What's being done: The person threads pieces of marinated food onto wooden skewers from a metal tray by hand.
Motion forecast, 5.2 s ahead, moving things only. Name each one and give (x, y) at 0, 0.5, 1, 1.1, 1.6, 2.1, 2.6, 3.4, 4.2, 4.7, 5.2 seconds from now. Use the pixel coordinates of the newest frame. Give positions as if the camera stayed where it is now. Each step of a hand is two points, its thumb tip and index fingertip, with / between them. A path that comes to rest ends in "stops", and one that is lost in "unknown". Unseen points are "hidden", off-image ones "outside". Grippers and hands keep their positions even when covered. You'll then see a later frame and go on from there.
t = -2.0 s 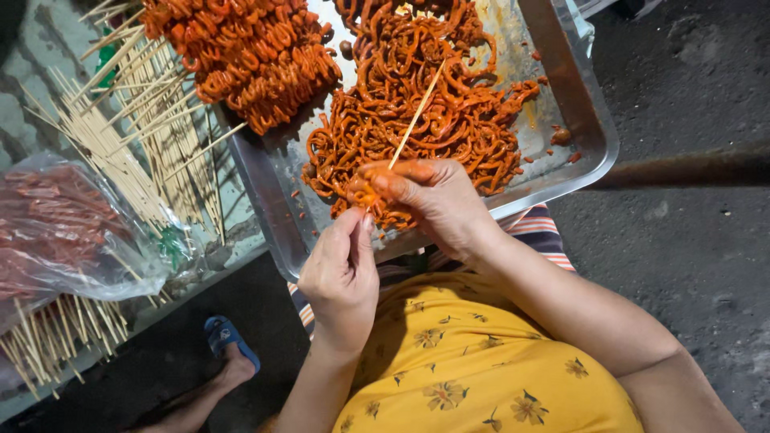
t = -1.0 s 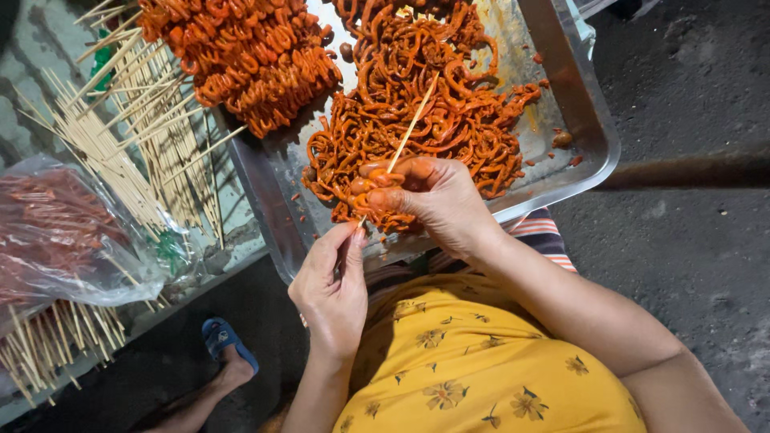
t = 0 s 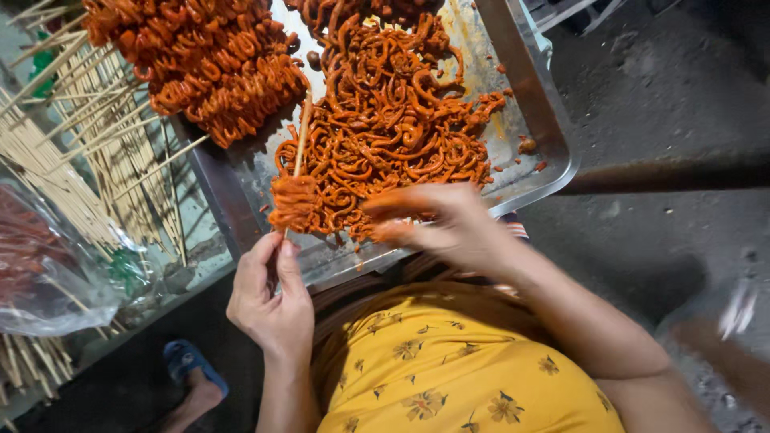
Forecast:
wooden skewer with orange intestine folds: (294, 200) (294, 196) (298, 198) (298, 197) (286, 197) (285, 198) (290, 201) (313, 217) (345, 231) (342, 232) (339, 236)
long orange marinated intestine strand: hidden (445, 106) (461, 79) (471, 78) (407, 204) (388, 185) (384, 197) (427, 143) (418, 135) (421, 140) (421, 153)
left hand: (286, 242)/(280, 233) (283, 236)/(275, 230) (286, 240)/(279, 233) (286, 241)/(279, 234) (278, 244)/(270, 237) (277, 243)/(272, 238) (280, 246)/(274, 239) (292, 260)/(282, 254) (312, 276)/(298, 268) (311, 278)/(299, 270) (300, 281)/(290, 270)
right hand: (384, 234)/(372, 208) (430, 103)/(434, 86) (479, 54)/(471, 54) (487, 50)/(476, 52) (423, 224)/(399, 197) (388, 195)/(385, 177) (408, 209)/(381, 190) (464, 153)/(426, 129) (431, 137)/(422, 120) (436, 129)/(429, 129) (434, 144)/(425, 136)

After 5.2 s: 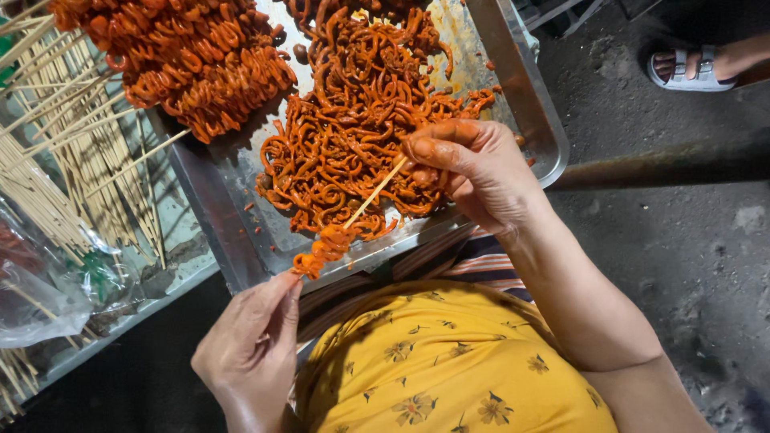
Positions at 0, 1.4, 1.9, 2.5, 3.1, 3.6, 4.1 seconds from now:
wooden skewer with orange intestine folds: (334, 238) (330, 233) (329, 239) (326, 238) (321, 240) (336, 239) (313, 233)
long orange marinated intestine strand: (416, 154) (406, 153) (408, 162) (403, 160) (403, 168) (396, 169) (375, 151)
left hand: (295, 285)/(285, 274) (293, 275)/(282, 269) (285, 284)/(273, 273) (284, 285)/(274, 277) (277, 289)/(265, 276) (295, 286)/(284, 280) (282, 281)/(268, 274)
right hand: (429, 145)/(420, 137) (437, 139)/(432, 128) (431, 148)/(426, 134) (430, 134)/(413, 133) (419, 149)/(408, 142) (401, 159)/(393, 148) (443, 165)/(454, 143)

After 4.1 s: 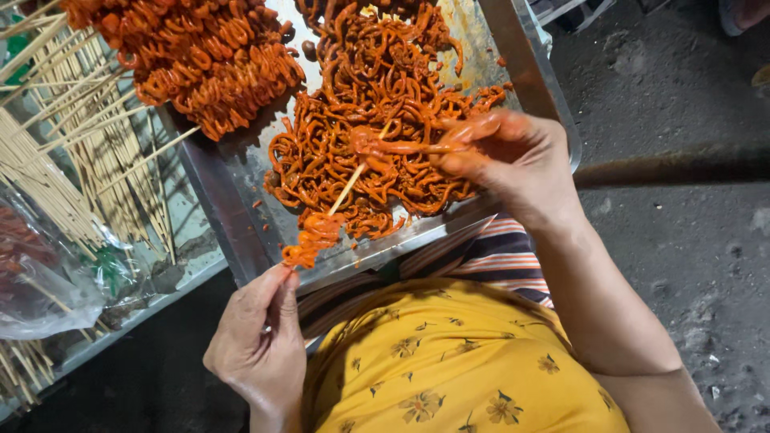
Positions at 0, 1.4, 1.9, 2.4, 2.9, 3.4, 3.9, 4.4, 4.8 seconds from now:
wooden skewer with orange intestine folds: (321, 229) (332, 237) (343, 248) (333, 243) (327, 241) (326, 249) (322, 243) (339, 240) (330, 238)
long orange marinated intestine strand: (385, 147) (394, 162) (409, 180) (399, 168) (392, 162) (393, 160) (385, 157) (403, 163) (388, 156)
left hand: (290, 275)/(276, 268) (296, 284)/(286, 277) (301, 291)/(291, 283) (295, 286)/(285, 276) (291, 286)/(280, 275) (287, 301)/(277, 288) (288, 289)/(277, 278) (301, 288)/(292, 279) (298, 282)/(286, 275)
right hand: (453, 163)/(465, 140) (419, 156)/(415, 145) (421, 134)/(381, 149) (435, 144)/(427, 129) (434, 148)/(430, 129) (427, 168)/(422, 142) (434, 147)/(420, 118) (422, 129)/(414, 115) (429, 138)/(420, 120)

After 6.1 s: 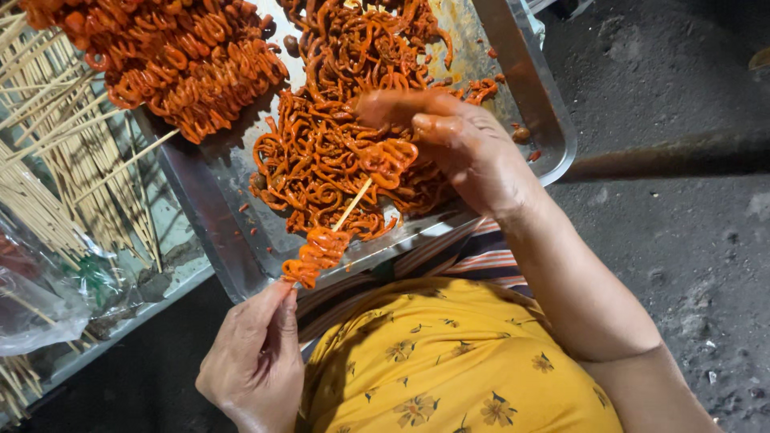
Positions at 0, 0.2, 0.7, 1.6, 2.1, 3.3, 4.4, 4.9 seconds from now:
wooden skewer with orange intestine folds: (324, 245) (323, 246) (322, 245) (328, 242) (331, 236) (335, 213) (287, 208) (287, 208)
long orange marinated intestine strand: (389, 160) (389, 164) (384, 164) (384, 161) (379, 158) (352, 189) hidden hidden
left hand: (289, 291)/(277, 281) (288, 291)/(275, 283) (287, 291)/(276, 282) (298, 286)/(286, 278) (304, 280)/(292, 274) (308, 257)/(301, 249) (323, 205)/(320, 196) (369, 226)/(367, 219)
right hand: (426, 122)/(386, 108) (413, 139)/(391, 131) (416, 149)/(408, 127) (412, 146)/(410, 132) (405, 128)/(376, 120) (350, 209)/(347, 194) (444, 134)/(456, 87) (440, 136)/(446, 107)

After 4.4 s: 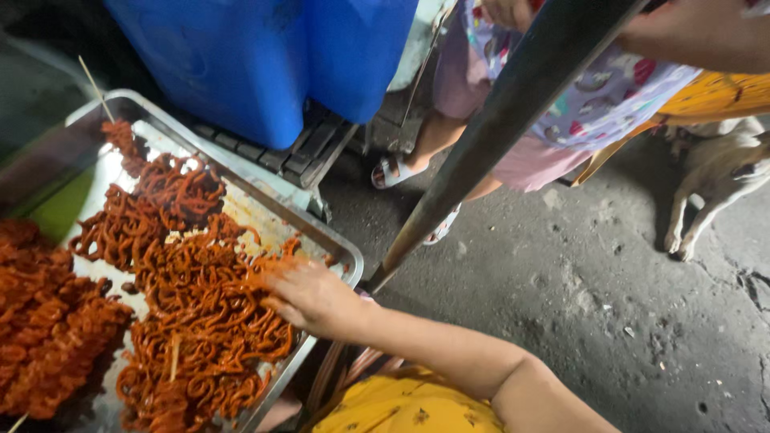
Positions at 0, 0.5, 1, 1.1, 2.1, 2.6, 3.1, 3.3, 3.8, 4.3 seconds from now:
wooden skewer with orange intestine folds: (168, 411) (168, 411) (168, 411) (168, 411) (168, 411) (168, 411) (168, 411) (168, 411) outside outside
left hand: (242, 391)/(236, 383) (297, 379)/(292, 373) (265, 377)/(260, 372) (263, 370)/(258, 366) (253, 363)/(248, 360) (254, 360)/(251, 360) outside outside outside outside
right hand: (253, 302)/(240, 270) (258, 301)/(251, 279) (260, 304)/(253, 287) (254, 308)/(247, 287) (257, 315)/(253, 299) (256, 316)/(252, 301) (258, 315)/(255, 300) (258, 315)/(257, 300) (258, 317)/(252, 304) (260, 334)/(240, 321)

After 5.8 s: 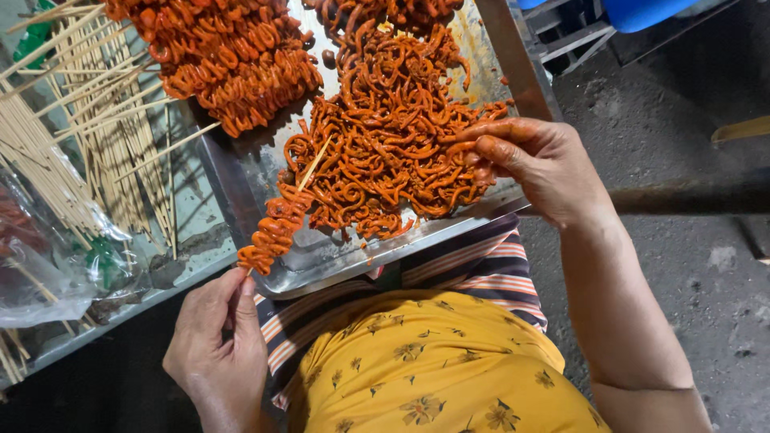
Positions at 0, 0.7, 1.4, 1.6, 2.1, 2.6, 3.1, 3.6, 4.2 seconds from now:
wooden skewer with orange intestine folds: (273, 231) (342, 238) (344, 238) (343, 237) (335, 248) (321, 235) (340, 239) stops
thin orange marinated intestine strand: (469, 156) (451, 167) (436, 163) (436, 162) (427, 175) (409, 154) (417, 163) (418, 169) (414, 182)
left hand: (248, 282)/(237, 270) (311, 281)/(299, 273) (312, 279)/(304, 271) (310, 279)/(302, 272) (297, 286)/(289, 273) (301, 279)/(292, 270) (316, 279)/(310, 271) stops
right hand: (483, 147)/(468, 139) (461, 173)/(456, 152) (451, 154)/(434, 154) (451, 155)/(433, 152) (438, 176)/(428, 172) (460, 155)/(410, 153) (448, 150)/(432, 141) (446, 158)/(437, 146) (434, 173)/(427, 166)

